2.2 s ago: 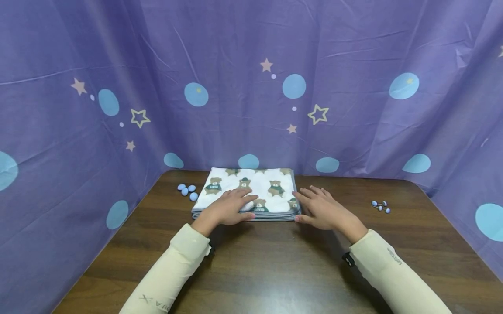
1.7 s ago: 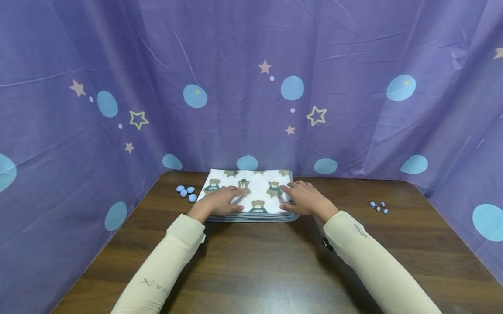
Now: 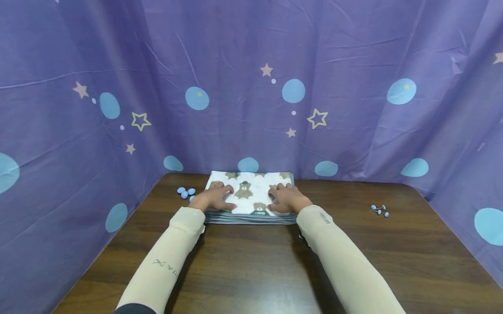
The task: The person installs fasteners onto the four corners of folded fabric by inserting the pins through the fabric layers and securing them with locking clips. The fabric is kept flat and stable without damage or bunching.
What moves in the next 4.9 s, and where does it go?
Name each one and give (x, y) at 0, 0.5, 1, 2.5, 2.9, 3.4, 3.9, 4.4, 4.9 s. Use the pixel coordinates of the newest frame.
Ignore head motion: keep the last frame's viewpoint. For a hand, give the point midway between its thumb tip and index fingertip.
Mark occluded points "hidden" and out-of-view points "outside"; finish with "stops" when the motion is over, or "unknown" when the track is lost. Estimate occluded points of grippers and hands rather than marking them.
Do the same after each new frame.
folded teddy-bear blanket: (248, 195) (255, 196) (265, 198) (294, 200) (301, 201) (307, 201) (308, 203) (307, 205) (305, 208)
left hand: (229, 200) (235, 201) (245, 202) (275, 203) (283, 203) (288, 204) (287, 206) (286, 208) (283, 212)
right hand: (262, 200) (269, 201) (278, 202) (309, 204) (317, 205) (322, 206) (323, 207) (322, 210) (321, 213)

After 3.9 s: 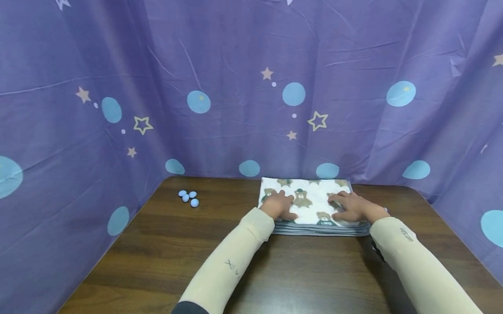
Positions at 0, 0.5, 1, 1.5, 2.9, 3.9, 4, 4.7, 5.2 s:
small blue-headed pin: hidden hidden hidden hidden hidden (380, 212) (381, 212) (377, 213) (368, 209)
left hand: (289, 208) (287, 210) (284, 214) (282, 218) (326, 232) (346, 238) (346, 238) (347, 227) (338, 212)
right hand: (324, 209) (323, 212) (322, 216) (321, 219) (355, 209) (372, 213) (372, 212) (375, 218) (364, 212)

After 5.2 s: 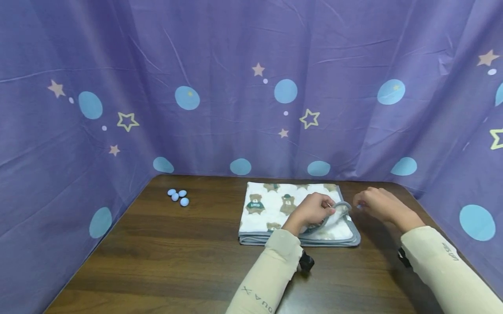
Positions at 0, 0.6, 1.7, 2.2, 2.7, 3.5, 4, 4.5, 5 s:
small blue-headed pin: (358, 207) (346, 201) (332, 199) hidden hidden hidden hidden hidden hidden
left hand: (329, 210) (319, 198) (318, 197) (318, 198) (318, 197) (263, 188) (227, 188) (202, 194) (186, 199)
right hand: (354, 209) (340, 202) (326, 201) (324, 194) stops

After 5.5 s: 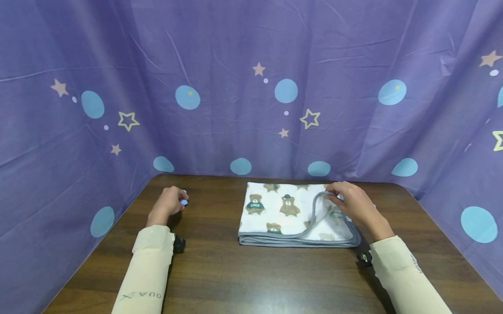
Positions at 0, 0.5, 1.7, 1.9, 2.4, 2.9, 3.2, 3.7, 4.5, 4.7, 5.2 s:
round light-blue locking clip: (184, 202) (194, 195) (270, 183) (279, 183) (301, 183) (311, 183) (314, 184) (313, 184) (318, 188) stops
left hand: (179, 204) (190, 195) (265, 183) (274, 182) (295, 184) (306, 184) (309, 185) (308, 185) (311, 189) (311, 190) (315, 200)

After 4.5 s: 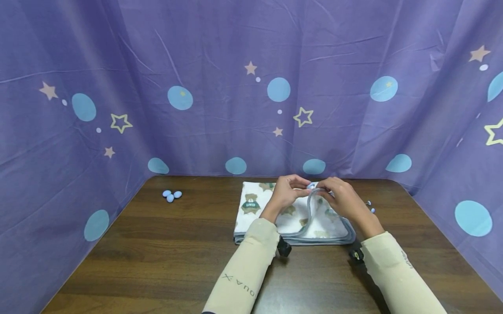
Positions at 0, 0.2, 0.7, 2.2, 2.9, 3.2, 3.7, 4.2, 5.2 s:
left hand: (305, 188) (306, 188) (310, 198) (271, 187) (266, 191) (276, 190) (310, 220) (319, 240) (322, 216)
right hand: (312, 191) (312, 191) (314, 189) (357, 202) (367, 212) (364, 210) (356, 206) (348, 207) (343, 202)

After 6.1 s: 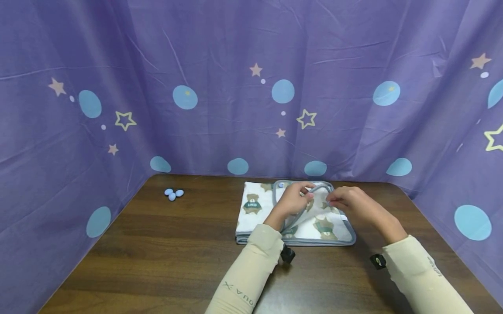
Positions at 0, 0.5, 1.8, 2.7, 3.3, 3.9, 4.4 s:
left hand: (309, 191) (310, 191) (309, 193) (289, 184) (236, 179) (198, 182) (182, 183)
right hand: (324, 203) (319, 198) (316, 191) stops

